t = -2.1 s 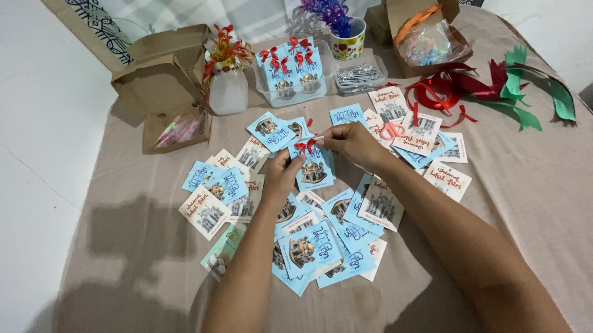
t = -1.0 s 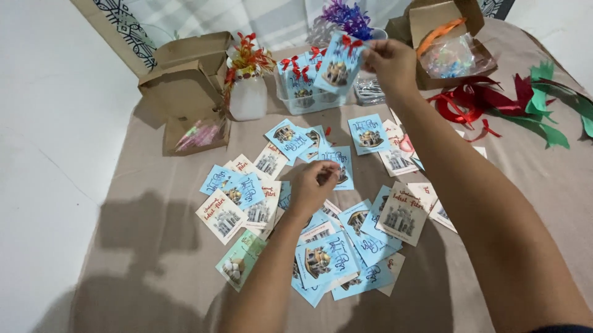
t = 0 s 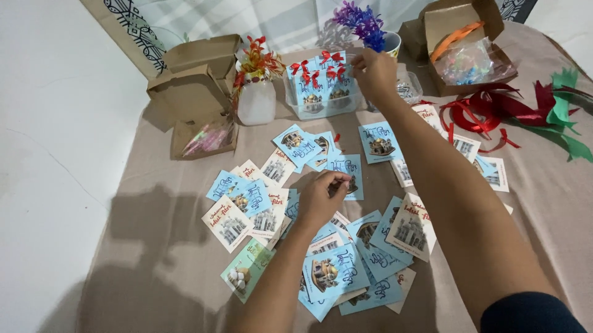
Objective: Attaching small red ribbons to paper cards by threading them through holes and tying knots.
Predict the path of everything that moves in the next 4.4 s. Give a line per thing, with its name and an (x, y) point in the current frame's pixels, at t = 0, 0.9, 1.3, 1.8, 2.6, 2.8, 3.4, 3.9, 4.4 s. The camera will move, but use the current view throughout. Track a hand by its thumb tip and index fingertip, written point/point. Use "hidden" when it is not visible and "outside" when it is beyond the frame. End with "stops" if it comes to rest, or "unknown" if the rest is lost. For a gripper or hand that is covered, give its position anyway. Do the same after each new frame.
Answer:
blue greeting card: (379, 142) (379, 142) (380, 143) (379, 141) (368, 151) (357, 146) (366, 147) stops
cream greeting card with red lettering: (341, 222) (341, 222) (341, 222) (341, 222) (341, 222) (341, 222) (334, 215) (356, 174) (352, 161)
left hand: (344, 187)/(348, 180) (345, 187)/(349, 180) (346, 185)/(349, 181) (345, 186)/(349, 180) (337, 171)/(340, 168) (308, 155)/(311, 149) (310, 161)/(317, 156) (340, 163)/(344, 161) (348, 274)/(354, 225)
right hand: (353, 70)/(355, 63) (395, 81)/(396, 72) (374, 146)/(397, 129) (382, 139)/(390, 118) (377, 131)/(383, 120) (347, 161)/(344, 157) (338, 224)/(328, 198) (368, 161)/(367, 153) (374, 153)/(372, 149)

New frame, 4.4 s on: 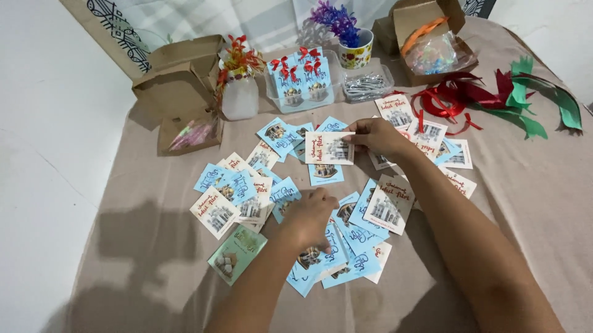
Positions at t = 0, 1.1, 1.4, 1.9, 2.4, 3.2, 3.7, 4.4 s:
cream greeting card with red lettering: (329, 148) (329, 142) (319, 129) (314, 148) (312, 150) (315, 167) (317, 175) (318, 180)
blue greeting card: (317, 250) (325, 187) (318, 189) (318, 189) (318, 189) (318, 189) (318, 189) hidden
blue greeting card: (300, 275) (307, 228) stops
left hand: (329, 251)/(333, 207) (324, 185)/(316, 164) (321, 158)/(307, 149) (307, 160)/(309, 167) (307, 160)/(308, 167) (297, 153)/(297, 149) (301, 156)/(303, 149) (307, 157)/(307, 152)
right hand: (349, 140)/(347, 137) (349, 137)/(346, 133) (340, 135)/(339, 133) (335, 135)/(337, 128) (337, 146)/(336, 140) (324, 152)/(318, 138) (325, 154)/(318, 147) (322, 158)/(315, 152)

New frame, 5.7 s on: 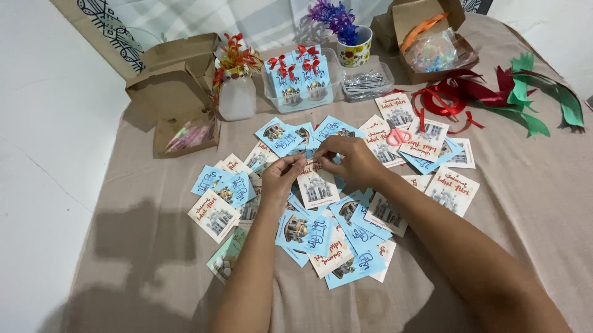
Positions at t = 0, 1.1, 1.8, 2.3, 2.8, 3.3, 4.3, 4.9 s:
cream greeting card with red lettering: (317, 184) (318, 182) (318, 180) (319, 181) (320, 182) (320, 182) (317, 179) (314, 126)
right hand: (320, 160)/(317, 155) (321, 160)/(318, 156) (323, 158)/(319, 153) (325, 155)/(322, 159) (320, 161)/(317, 160) (320, 160)/(319, 162) (323, 156)/(323, 156) (327, 150)/(329, 149)

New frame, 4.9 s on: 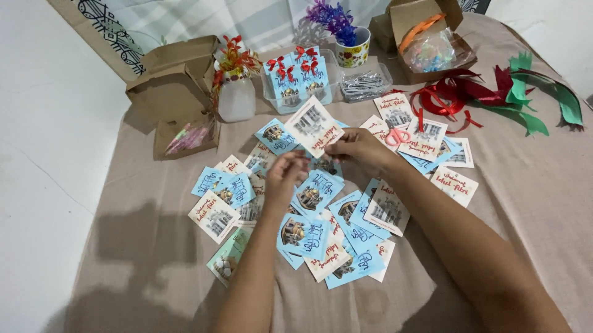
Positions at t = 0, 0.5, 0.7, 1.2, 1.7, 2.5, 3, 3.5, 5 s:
cream greeting card with red lettering: (314, 127) (300, 131) (299, 130) (291, 137) (290, 137) (281, 134) (286, 136) (289, 137) (281, 135)
small pink scissors: (397, 137) (397, 137) (397, 137) (394, 137) (393, 136) (327, 158) (315, 170) (314, 170) (325, 165)
right hand: (327, 150)/(329, 150) (320, 146)/(320, 152) (320, 147)/(319, 153) (367, 132)/(367, 125) (395, 139)/(400, 132) (334, 163)/(324, 153) (314, 178)/(315, 168) (311, 176)/(313, 168) (325, 169)/(321, 157)

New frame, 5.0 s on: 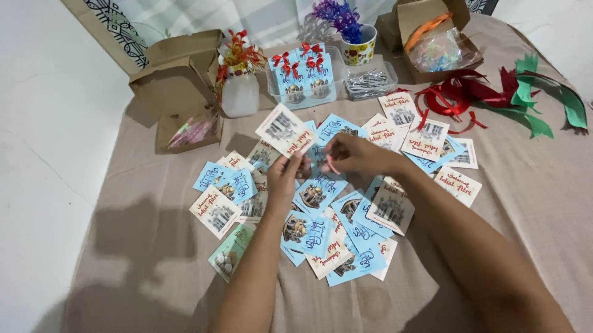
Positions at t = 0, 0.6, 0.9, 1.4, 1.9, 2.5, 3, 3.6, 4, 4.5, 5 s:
cream greeting card with red lettering: (285, 131) (285, 135) (288, 138) (304, 157) (304, 140) (316, 159) (322, 181) (319, 184) (319, 179) (323, 182) (323, 186)
small pink scissors: (330, 163) (390, 131) (385, 123) (392, 128) stops
short thin red ribbon: hidden hidden hidden hidden hidden hidden hidden hidden hidden (444, 103) (429, 95)
left hand: (300, 151)/(306, 157) (300, 152)/(306, 156) (301, 154)/(307, 157) (311, 155)/(315, 155) (306, 152)/(315, 159) (250, 145)/(285, 136) (316, 158)/(318, 160) (304, 153)/(302, 164) (308, 152)/(307, 170) (310, 158)/(310, 151) (311, 158)/(314, 150)
right hand: (329, 166)/(325, 154) (393, 130)/(392, 126) (396, 132)/(395, 129) (319, 154)/(321, 158) (321, 152)/(321, 158) (338, 135)/(334, 138) (325, 156)/(326, 161) (320, 157)/(319, 164) (330, 144)/(331, 154) (446, 109)/(453, 103) (442, 101)/(441, 99)

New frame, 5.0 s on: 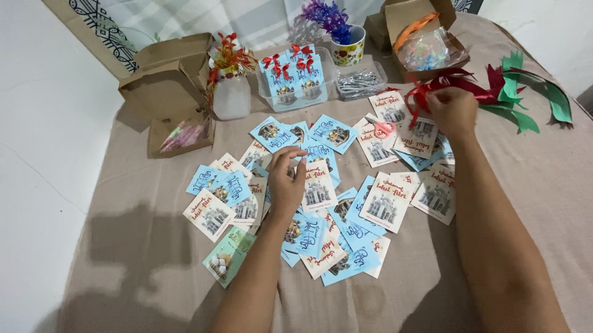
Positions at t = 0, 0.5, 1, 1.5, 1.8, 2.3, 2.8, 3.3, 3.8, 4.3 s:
short thin red ribbon: (419, 94) (310, 161) (318, 155) (310, 140) (300, 140) (301, 139) (301, 139) (301, 145) (293, 145) (289, 145)
left hand: (303, 159)/(307, 152) (312, 156)/(299, 145) (304, 161)/(304, 157) (294, 156)/(294, 156) (289, 152)/(292, 155) (294, 155)/(294, 148) (299, 156)/(298, 153) (302, 156)/(304, 153) (294, 152)/(297, 151) (290, 150)/(294, 152)
right hand: (431, 99)/(431, 98) (336, 159)/(332, 161) (341, 155)/(338, 151) (324, 147)/(326, 141) (315, 154)/(312, 149) (316, 155)/(310, 142) (313, 153)/(310, 144) (309, 151)/(307, 149) (311, 150)/(298, 150) (311, 154)/(298, 151)

